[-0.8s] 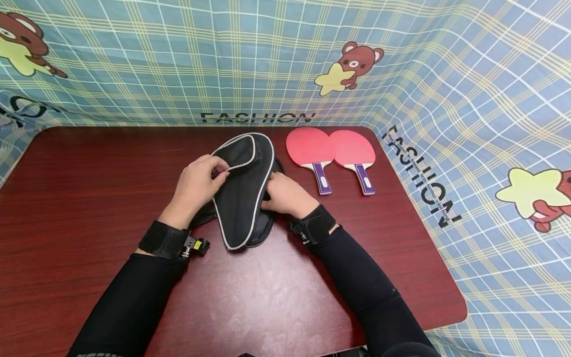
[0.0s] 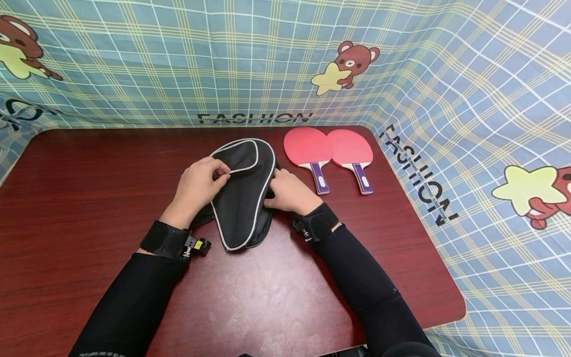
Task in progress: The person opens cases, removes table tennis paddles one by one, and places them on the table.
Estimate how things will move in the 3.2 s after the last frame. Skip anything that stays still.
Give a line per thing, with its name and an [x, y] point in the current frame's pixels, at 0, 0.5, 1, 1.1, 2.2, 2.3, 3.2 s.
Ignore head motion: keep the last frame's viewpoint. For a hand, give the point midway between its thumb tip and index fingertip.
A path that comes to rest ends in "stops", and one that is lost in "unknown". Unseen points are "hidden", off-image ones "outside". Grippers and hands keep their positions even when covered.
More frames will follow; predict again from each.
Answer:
left hand: [228, 174] [229, 175] [229, 176] [229, 176] [229, 178] [228, 179] [237, 208]
right hand: [262, 196] [267, 197] [271, 192] [273, 187] [273, 178] [269, 180] [256, 196]

